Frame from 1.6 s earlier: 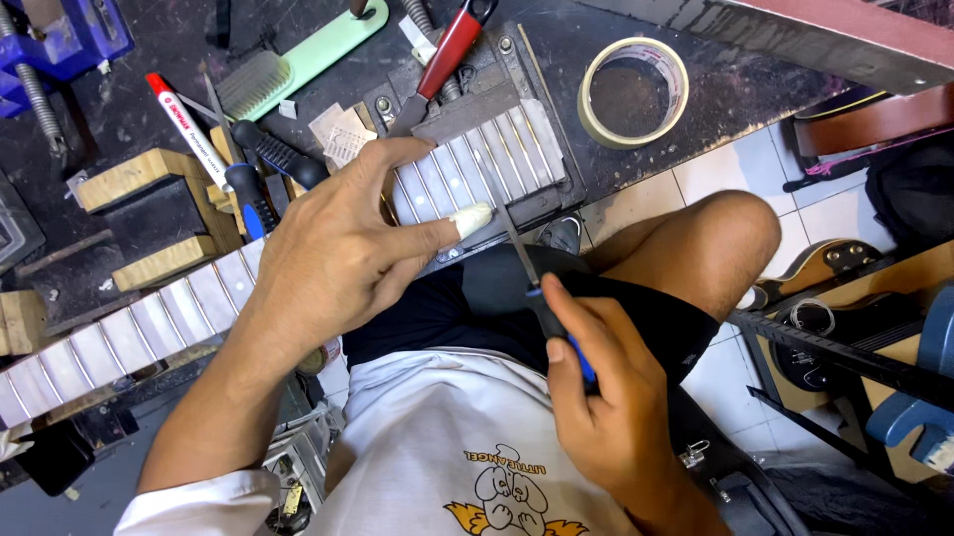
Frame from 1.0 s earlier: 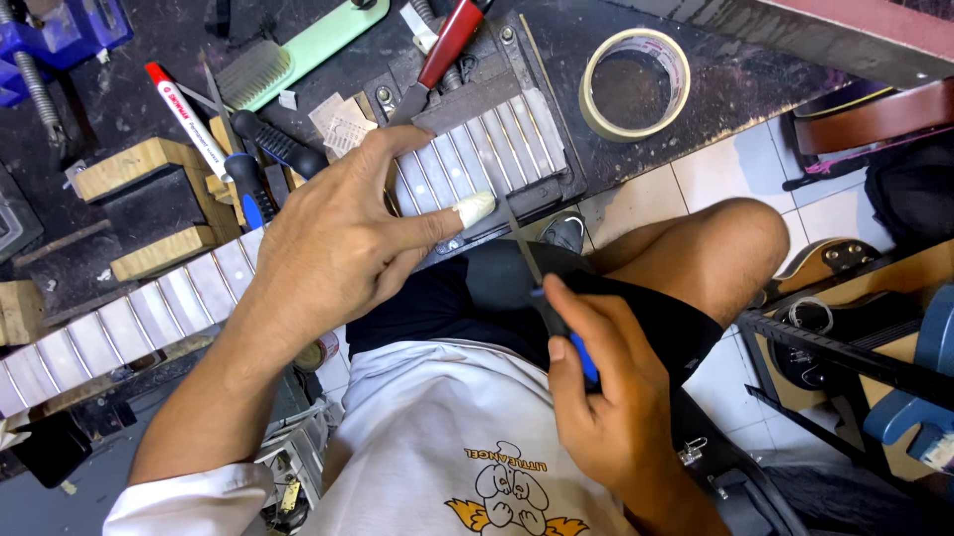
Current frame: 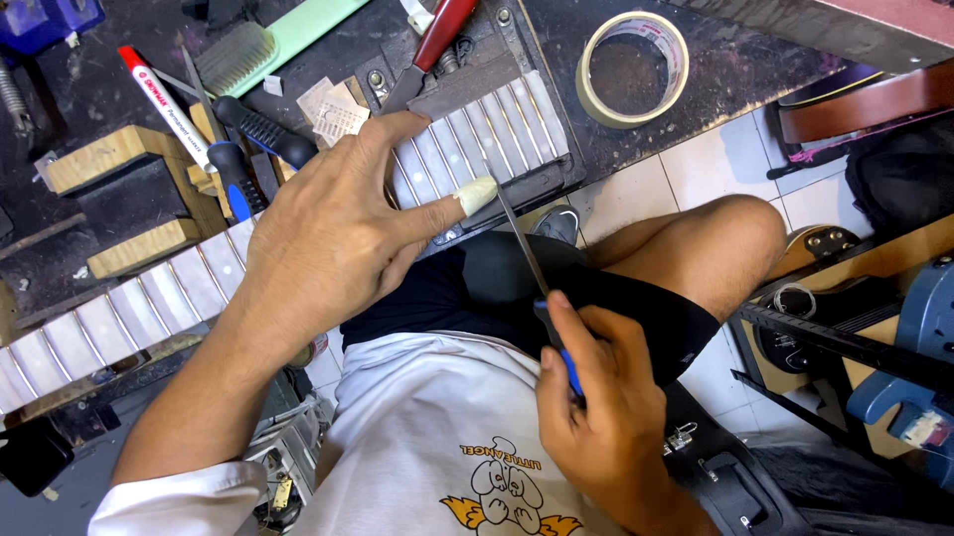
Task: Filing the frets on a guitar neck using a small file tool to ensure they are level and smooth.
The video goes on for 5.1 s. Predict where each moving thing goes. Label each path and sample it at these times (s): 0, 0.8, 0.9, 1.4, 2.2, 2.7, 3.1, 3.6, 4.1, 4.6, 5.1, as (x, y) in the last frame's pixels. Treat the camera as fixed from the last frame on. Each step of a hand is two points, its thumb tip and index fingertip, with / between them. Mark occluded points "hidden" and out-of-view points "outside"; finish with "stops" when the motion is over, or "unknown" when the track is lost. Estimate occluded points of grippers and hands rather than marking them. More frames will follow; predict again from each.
small file with blue and black handle: (540, 286) (531, 277) (539, 287) (532, 250) (523, 243) (552, 207) (530, 244) (506, 203) (521, 234) (535, 262) (542, 271)
left hand: (443, 221)/(487, 190) (443, 223)/(484, 193) (430, 218)/(475, 196) (447, 224)/(474, 197) (433, 220)/(483, 185) (448, 220)/(473, 194) (448, 215)/(457, 209) (451, 218)/(453, 191) (450, 213)/(456, 189) (445, 206)/(481, 159) (440, 204)/(485, 156)
right hand: (558, 347)/(560, 300) (550, 344)/(552, 289) (558, 354)/(563, 299) (564, 315)/(562, 257) (544, 309)/(538, 247) (579, 279)/(585, 217) (558, 312)/(557, 248) (527, 278)/(522, 207) (554, 307)/(550, 235) (565, 330)/(561, 265) (586, 334)/(567, 269)

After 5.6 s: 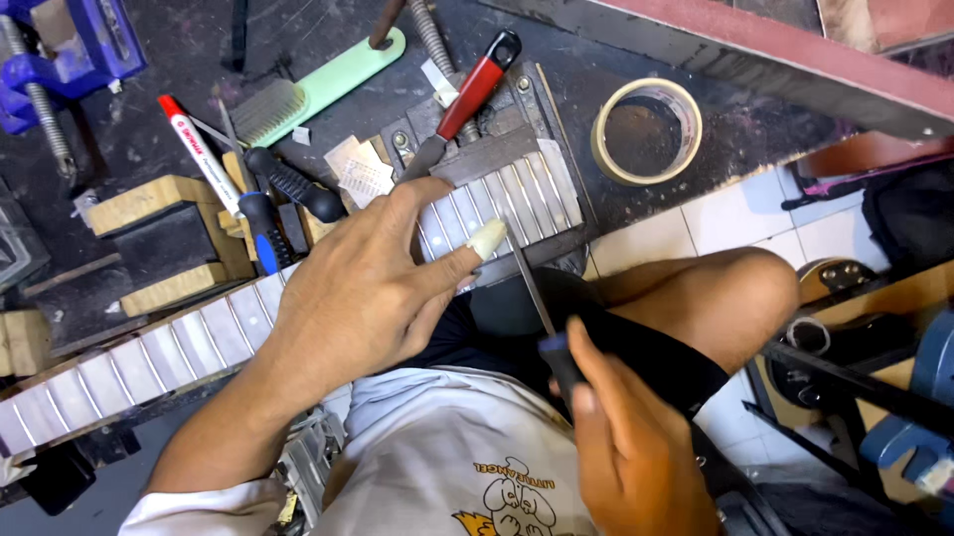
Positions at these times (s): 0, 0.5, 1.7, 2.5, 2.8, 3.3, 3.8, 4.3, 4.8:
small file with blue and black handle: (547, 328) (532, 291) (554, 343) (529, 322) (537, 327) (526, 295) (533, 311) (542, 338) (509, 261)
left hand: (461, 272)/(494, 230) (464, 269)/(467, 243) (463, 276)/(493, 257) (460, 285)/(465, 264) (462, 278)/(475, 253) (461, 281)/(466, 235) (458, 277)/(482, 254) (464, 279)/(475, 242) (462, 277)/(466, 235)
right hand: (588, 395)/(571, 326) (549, 358)/(547, 290) (596, 409)/(580, 343) (556, 392)/(552, 327) (551, 399)/(552, 342) (531, 374)/(536, 309) (545, 382)/(552, 322) (549, 406)/(560, 350) (509, 328)/(522, 257)

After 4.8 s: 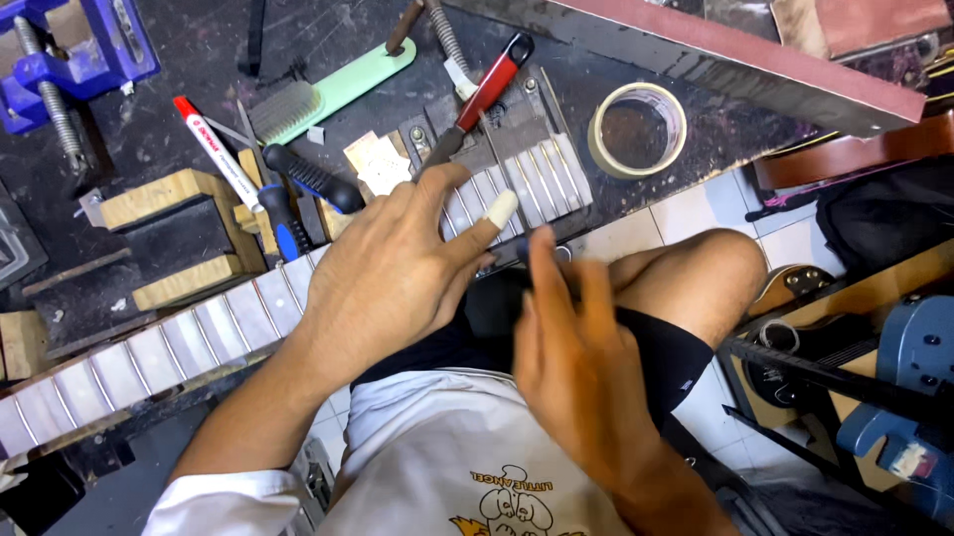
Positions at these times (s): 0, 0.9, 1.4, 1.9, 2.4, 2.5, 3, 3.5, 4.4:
small file with blue and black handle: (526, 238) (538, 249) (530, 240) (549, 293) (567, 319) (569, 327) (556, 295) (539, 259) (572, 330)
left hand: (484, 254)/(487, 215) (482, 250)/(492, 226) (486, 256)/(485, 233) (483, 253)/(488, 231) (478, 252)/(504, 229) (482, 249)/(504, 225) (481, 252)/(486, 208) (485, 251)/(479, 209) (478, 257)/(506, 236)
right hand: (527, 303)/(539, 233) (547, 318)/(559, 251) (535, 306)/(546, 232) (562, 365)/(564, 305) (579, 387)/(586, 332) (582, 394)/(587, 341) (570, 368)/(577, 303) (545, 329)/(559, 261) (590, 394)/(597, 342)

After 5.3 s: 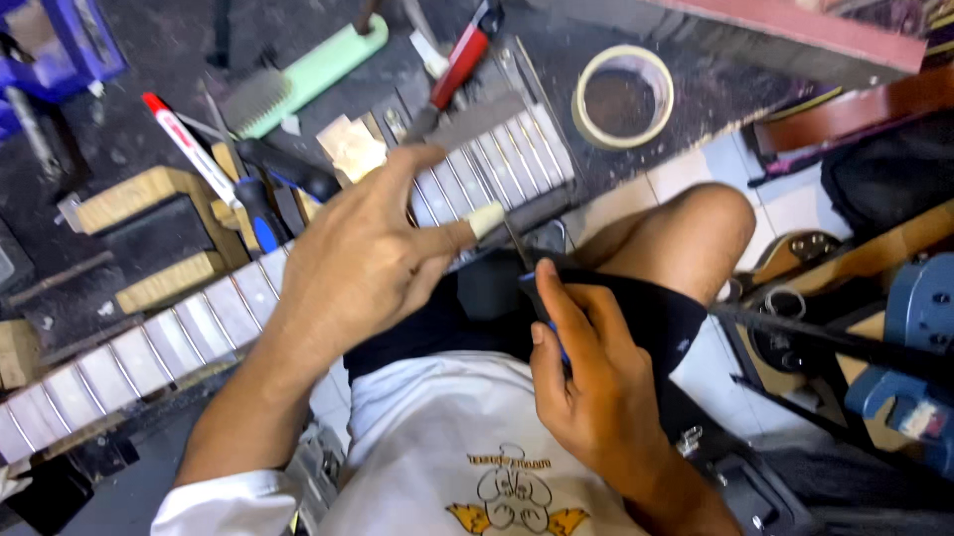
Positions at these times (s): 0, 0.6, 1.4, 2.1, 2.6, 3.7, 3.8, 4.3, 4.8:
small file with blue and black handle: (526, 265) (548, 286) (550, 272) (539, 256) (515, 208) (523, 213) (546, 273) (560, 301) (543, 235)
left hand: (453, 242)/(465, 230) (452, 233)/(474, 209) (467, 234)/(477, 217) (469, 231)/(484, 181) (466, 231)/(477, 181) (470, 234)/(473, 221) (457, 238)/(481, 226) (460, 238)/(483, 224) (467, 234)/(475, 225)
right hand: (545, 328)/(546, 267) (563, 356)/(566, 294) (593, 335)/(573, 270) (572, 319)/(553, 260) (541, 290)/(520, 210) (562, 268)/(546, 200) (587, 335)/(569, 273) (606, 357)/(582, 298) (587, 287)/(562, 230)

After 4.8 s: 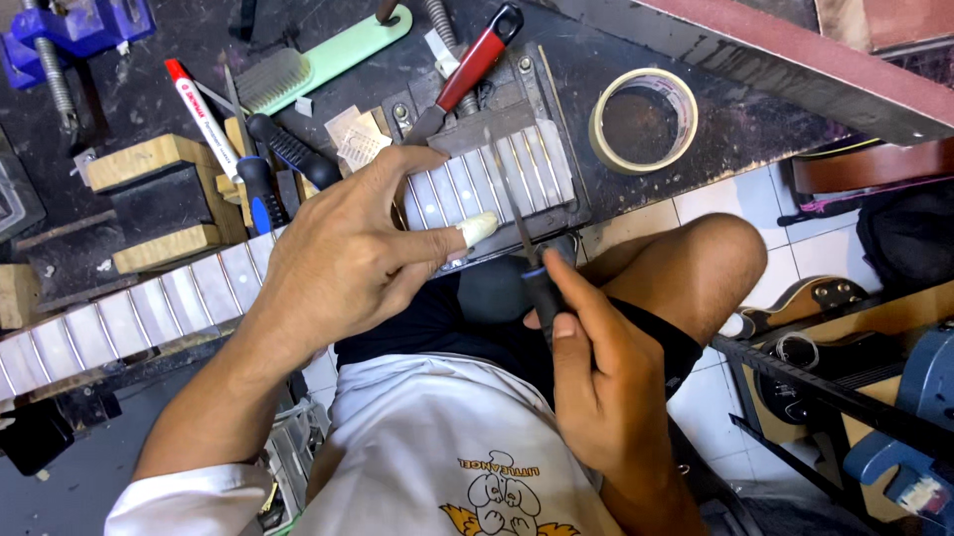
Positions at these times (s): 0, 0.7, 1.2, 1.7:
small file with blue and black handle: (531, 258) (527, 289) (524, 267) (513, 261)
left hand: (454, 246)/(464, 237) (448, 247)/(492, 221) (452, 247)/(474, 236) (449, 246)/(469, 240)
right hand: (568, 317)/(552, 255) (548, 360)/(538, 304) (550, 336)/(542, 268) (527, 335)/(511, 273)

